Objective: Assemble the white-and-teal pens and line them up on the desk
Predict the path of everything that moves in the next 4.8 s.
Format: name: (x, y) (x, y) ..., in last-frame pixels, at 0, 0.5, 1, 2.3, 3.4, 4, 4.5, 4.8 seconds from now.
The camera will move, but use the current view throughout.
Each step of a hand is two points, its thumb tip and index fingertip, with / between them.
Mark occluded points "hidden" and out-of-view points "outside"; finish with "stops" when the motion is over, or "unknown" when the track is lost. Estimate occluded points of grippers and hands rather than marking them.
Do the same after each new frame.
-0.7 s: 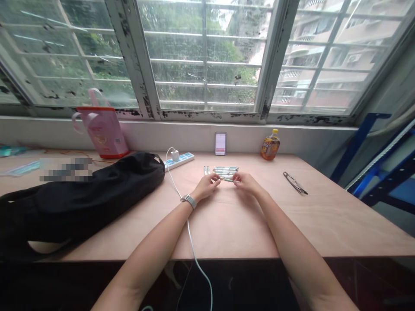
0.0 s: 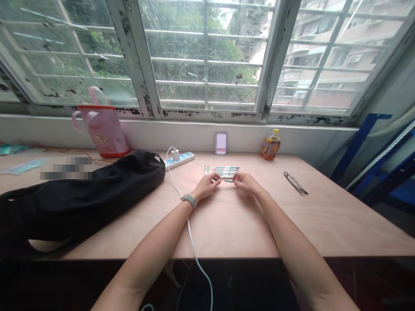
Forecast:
white-and-teal pen: (230, 181) (227, 181) (226, 183) (225, 181) (226, 181) (225, 180) (226, 169) (224, 174)
left hand: (220, 180)/(221, 180) (221, 182)/(222, 182) (222, 183)/(222, 185) (221, 181)/(221, 181) (219, 180)/(219, 180) (218, 181)/(218, 181) (218, 174)/(215, 169) (217, 176)/(219, 172)
right hand: (237, 183)/(233, 182) (233, 183)/(230, 183) (233, 184)/(232, 185) (231, 182)/(232, 184) (230, 182)/(233, 183) (230, 179)/(235, 187) (232, 178)/(231, 174) (228, 177)/(227, 173)

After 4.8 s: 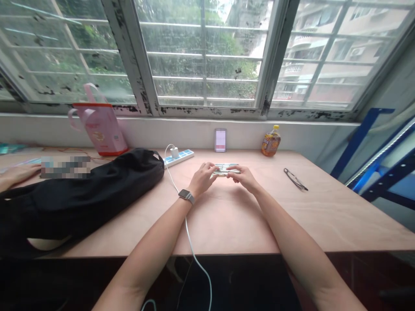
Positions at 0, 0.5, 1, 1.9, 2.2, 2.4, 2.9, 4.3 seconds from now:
white-and-teal pen: (224, 171) (200, 168) (204, 170) (204, 169) hidden hidden hidden (205, 167)
cream-white pen: (222, 175) (222, 175) (226, 177) (238, 175) (238, 173) (237, 173) (237, 173) (228, 176)
left hand: (217, 173)/(219, 170) (201, 172)/(200, 174) (205, 174)/(204, 174) (213, 178)/(209, 171) (212, 178)/(209, 172) (211, 178)/(207, 172) (210, 174)/(208, 171) (222, 176)/(222, 176)
right hand: (228, 174)/(226, 170) (237, 177)/(233, 173) (238, 178)/(236, 176) (241, 157)/(241, 160) (240, 158)/(239, 160) (237, 160)/(237, 163) (235, 163)/(236, 168) (233, 180)/(232, 184)

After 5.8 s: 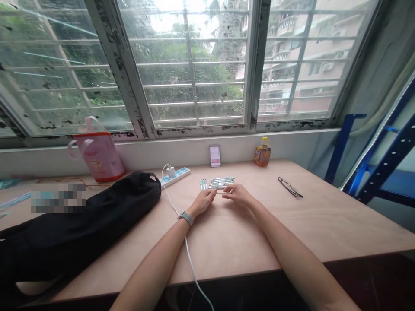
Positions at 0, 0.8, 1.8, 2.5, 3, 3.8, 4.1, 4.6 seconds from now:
right hand: (222, 195)/(223, 196) (225, 197)/(224, 199) (226, 196)/(224, 197) (227, 196)/(224, 193) (223, 194)/(223, 196) (224, 194)/(222, 196) (225, 194)/(225, 194) (231, 194)/(225, 193)

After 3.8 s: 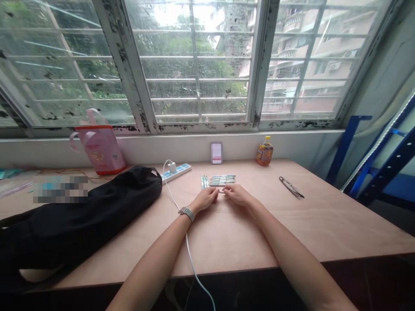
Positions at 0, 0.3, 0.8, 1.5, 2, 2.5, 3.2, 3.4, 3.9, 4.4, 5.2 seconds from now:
cream-white pen: (222, 192) (223, 191) (229, 190) (234, 190) (233, 192) (243, 191) stops
left hand: (221, 188)/(216, 199) (220, 186)/(215, 198) (213, 190)/(215, 194) (214, 185)/(214, 190) (216, 188)/(217, 190) (213, 190)/(218, 187) (218, 185)/(219, 186) (220, 186)/(220, 186) (223, 188)/(226, 189) (223, 194)/(227, 190) (219, 194)/(222, 190)
right hand: (225, 191)/(223, 193) (226, 192)/(226, 191) (232, 192)/(226, 191) (235, 191)/(229, 189) (229, 189)/(226, 188) (227, 187)/(225, 188) (225, 188)/(222, 190) (221, 190)/(219, 192) (219, 192)/(218, 194) (218, 196)/(217, 195) (222, 190)/(221, 193)

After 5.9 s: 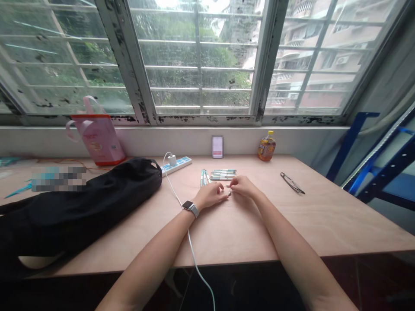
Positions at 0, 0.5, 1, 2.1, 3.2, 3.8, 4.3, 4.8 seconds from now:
cream-white pen: (237, 189) (237, 189) (237, 189) (244, 186) (245, 186) (245, 186) (232, 186) (229, 185)
left hand: (228, 196)/(224, 192) (225, 192)/(226, 194) (226, 194)/(225, 195) (222, 190)/(225, 185) (223, 188)/(221, 189) (223, 189)/(223, 186) (218, 187)/(220, 186) (217, 187)/(220, 186)
right hand: (233, 188)/(230, 189) (230, 192)/(227, 193) (231, 191)/(228, 191) (225, 186)/(222, 188) (223, 186)/(221, 189) (224, 183)/(224, 187) (235, 185)/(233, 184) (232, 186)/(230, 185)

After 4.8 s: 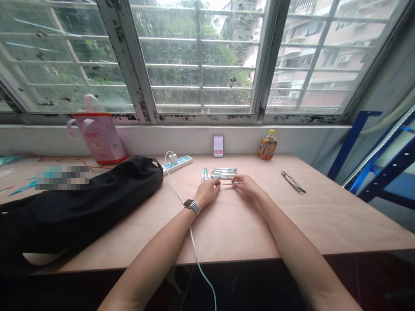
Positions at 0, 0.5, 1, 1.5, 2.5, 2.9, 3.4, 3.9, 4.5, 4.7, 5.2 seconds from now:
right hand: (233, 184)/(231, 184) (230, 185)/(228, 185) (233, 186)/(230, 187) (231, 187)/(230, 186) (230, 187)/(231, 188) (229, 187)/(233, 189) (235, 191)/(237, 189) (236, 178)/(238, 178) (234, 171)/(235, 171) (235, 174)/(234, 171) (233, 166)/(237, 174)

